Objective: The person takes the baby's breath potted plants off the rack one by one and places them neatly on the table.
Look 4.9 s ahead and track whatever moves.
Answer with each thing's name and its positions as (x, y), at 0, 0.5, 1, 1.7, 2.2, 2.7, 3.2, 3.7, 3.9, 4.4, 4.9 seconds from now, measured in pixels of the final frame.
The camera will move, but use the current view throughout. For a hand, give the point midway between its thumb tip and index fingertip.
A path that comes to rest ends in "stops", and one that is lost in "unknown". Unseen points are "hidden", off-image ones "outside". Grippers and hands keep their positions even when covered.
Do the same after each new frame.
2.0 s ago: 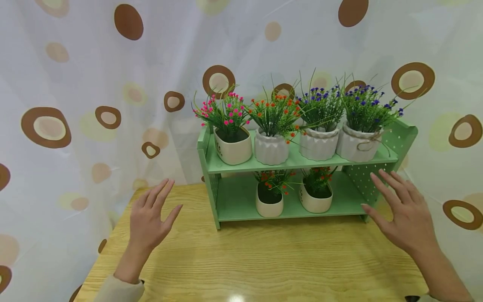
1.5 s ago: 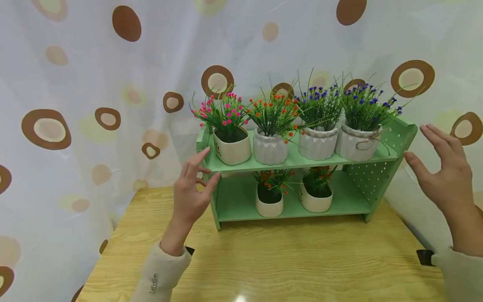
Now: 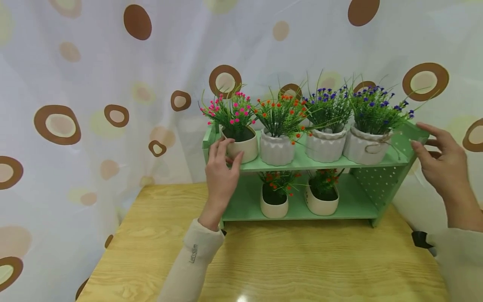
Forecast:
pink flowers in smooth cream pot: (238, 132) (239, 134) (235, 140) (232, 148) (220, 162) (190, 176) (168, 176) (175, 176) (182, 180) (196, 189) (200, 196)
left hand: (245, 147) (245, 151) (245, 156) (243, 168) (230, 187) (203, 200) (182, 198) (188, 193) (195, 195) (206, 199) (209, 204)

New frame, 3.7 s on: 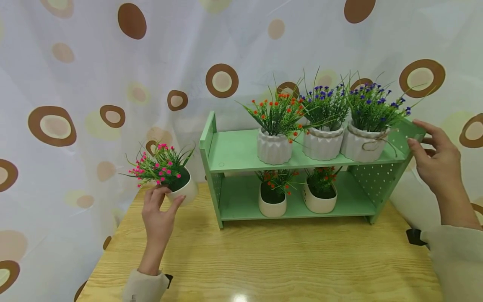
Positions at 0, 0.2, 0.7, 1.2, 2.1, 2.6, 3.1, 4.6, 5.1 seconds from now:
pink flowers in smooth cream pot: (172, 176) (180, 180) (194, 189) (199, 196) (200, 202) stops
orange flowers in ribbed white pot: (275, 130) (275, 130) (275, 130) (275, 130) (275, 130) (275, 130) (275, 130) (274, 131) (269, 139)
left hand: (186, 193) (193, 195) (204, 199) (207, 204) (207, 213) (207, 212) (219, 207) (273, 140) (268, 147)

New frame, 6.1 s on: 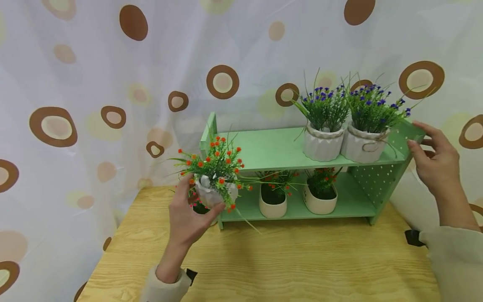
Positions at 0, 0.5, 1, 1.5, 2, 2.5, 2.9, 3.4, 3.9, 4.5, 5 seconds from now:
orange flowers in ribbed white pot: (216, 178) (156, 187) (150, 194) (154, 204) (160, 209) (163, 210) stops
left hand: (217, 185) (166, 196) (163, 197) (165, 205) (169, 211) (171, 212) (171, 213) (171, 213) (166, 208) (200, 179) (293, 149)

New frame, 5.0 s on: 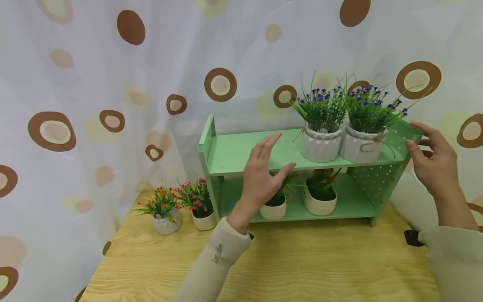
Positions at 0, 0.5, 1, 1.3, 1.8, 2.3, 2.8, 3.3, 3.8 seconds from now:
purple flowers in white pot with twine: (322, 127) (322, 127) (314, 130) (300, 132) (284, 141) (271, 155) (249, 174) (219, 195) (188, 206)
left hand: (291, 151) (322, 144) (316, 144) (303, 145) (287, 155) (274, 171) (253, 192) (226, 211) (198, 221)

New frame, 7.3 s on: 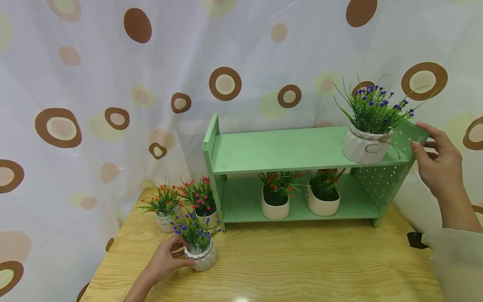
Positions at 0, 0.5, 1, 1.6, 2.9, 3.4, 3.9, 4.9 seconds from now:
purple flowers in white pot with twine bow: (370, 128) (370, 128) (370, 128) (370, 128) (370, 128) (371, 127) (371, 128) (333, 140)
left hand: (199, 250) (199, 249) (199, 250) (221, 248) (359, 140) (363, 136) (366, 140) (332, 153)

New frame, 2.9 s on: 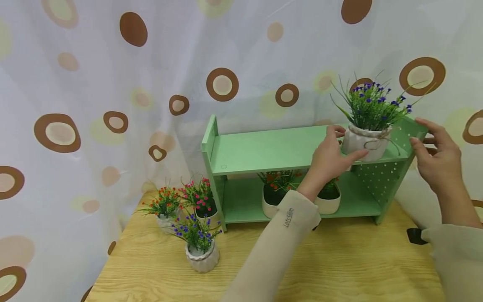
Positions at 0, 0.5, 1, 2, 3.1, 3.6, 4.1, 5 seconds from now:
purple flowers in white pot with twine bow: (368, 125) (370, 124) (370, 125) (332, 138) (256, 198) (209, 221) (164, 230) (135, 240)
left hand: (358, 138) (361, 134) (364, 137) (331, 152) (255, 201) (223, 222) (177, 232) (150, 238)

